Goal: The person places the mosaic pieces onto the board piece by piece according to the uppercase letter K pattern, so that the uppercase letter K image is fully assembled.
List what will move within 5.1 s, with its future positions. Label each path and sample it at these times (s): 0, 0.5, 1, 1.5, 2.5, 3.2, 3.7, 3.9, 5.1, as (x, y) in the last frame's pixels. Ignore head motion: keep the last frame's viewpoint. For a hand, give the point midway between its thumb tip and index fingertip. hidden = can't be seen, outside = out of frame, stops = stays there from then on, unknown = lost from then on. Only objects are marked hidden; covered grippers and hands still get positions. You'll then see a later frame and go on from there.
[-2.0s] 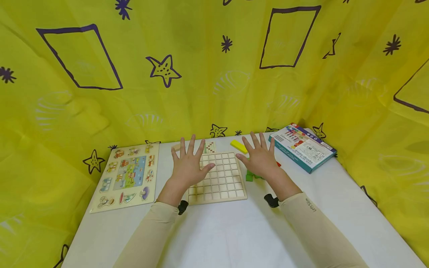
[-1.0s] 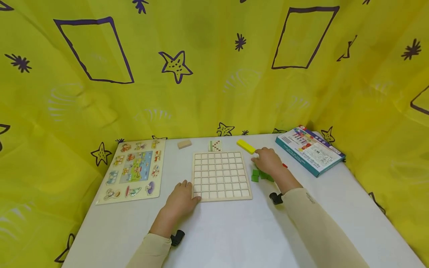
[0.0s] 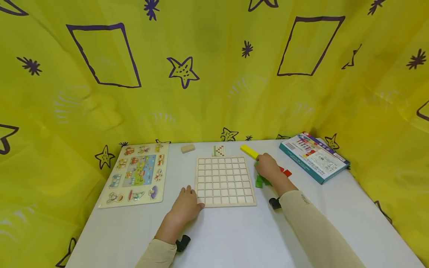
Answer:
green square mosaic tile: hidden (246, 156) (220, 154) (211, 159) (207, 161) stops
right hand: (260, 164) (247, 155) (223, 154) (213, 158) (209, 160) (210, 160) (213, 157) (217, 154) (260, 168)

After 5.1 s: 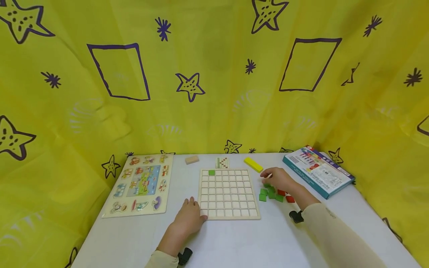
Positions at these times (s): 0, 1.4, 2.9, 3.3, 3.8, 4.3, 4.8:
green square mosaic tile: (267, 185) (258, 176) (219, 172) (214, 175) (211, 177) stops
right hand: (264, 180) (261, 176) (222, 171) (216, 174) (213, 176) stops

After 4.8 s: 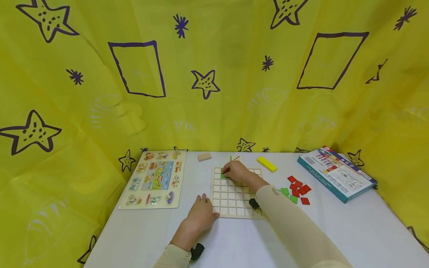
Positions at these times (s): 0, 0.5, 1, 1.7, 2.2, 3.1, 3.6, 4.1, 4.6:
green square mosaic tile: (285, 191) (285, 191) (285, 191) (285, 191) (285, 191) (285, 190) (273, 177) (251, 172) (234, 173)
right hand: (226, 175) (237, 168) (263, 171) (281, 185) (288, 192) (287, 191) (277, 175) (254, 172) (237, 173)

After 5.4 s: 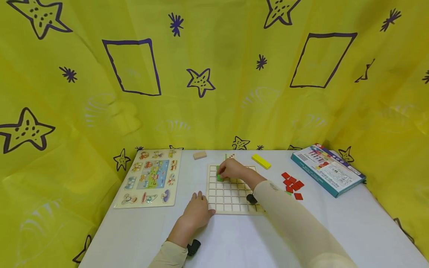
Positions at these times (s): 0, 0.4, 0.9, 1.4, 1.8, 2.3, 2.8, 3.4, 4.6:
green square mosaic tile: (271, 188) (271, 188) (271, 188) (271, 188) (271, 188) (271, 188) (271, 188) (271, 187) (249, 175)
right hand: (221, 177) (220, 177) (221, 178) (233, 169) (252, 172) (267, 179) (272, 187) (273, 189) (253, 175)

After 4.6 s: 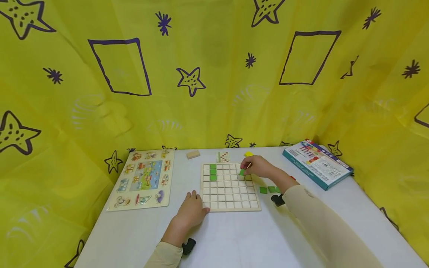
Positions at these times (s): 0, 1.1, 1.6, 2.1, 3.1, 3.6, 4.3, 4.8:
green square mosaic tile: (242, 172) (216, 177) (212, 183) stops
right hand: (245, 172) (219, 177) (214, 182) (214, 183) (242, 173) (259, 180) (263, 188) (263, 191)

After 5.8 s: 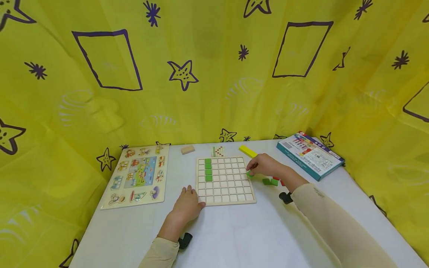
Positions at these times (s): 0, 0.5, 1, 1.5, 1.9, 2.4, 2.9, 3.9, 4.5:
green square mosaic tile: (249, 173) (236, 171) (222, 173) (213, 179) (210, 182) stops
right hand: (251, 173) (238, 171) (224, 172) (215, 177) (212, 181) (211, 184) (212, 185) (253, 174) (264, 177)

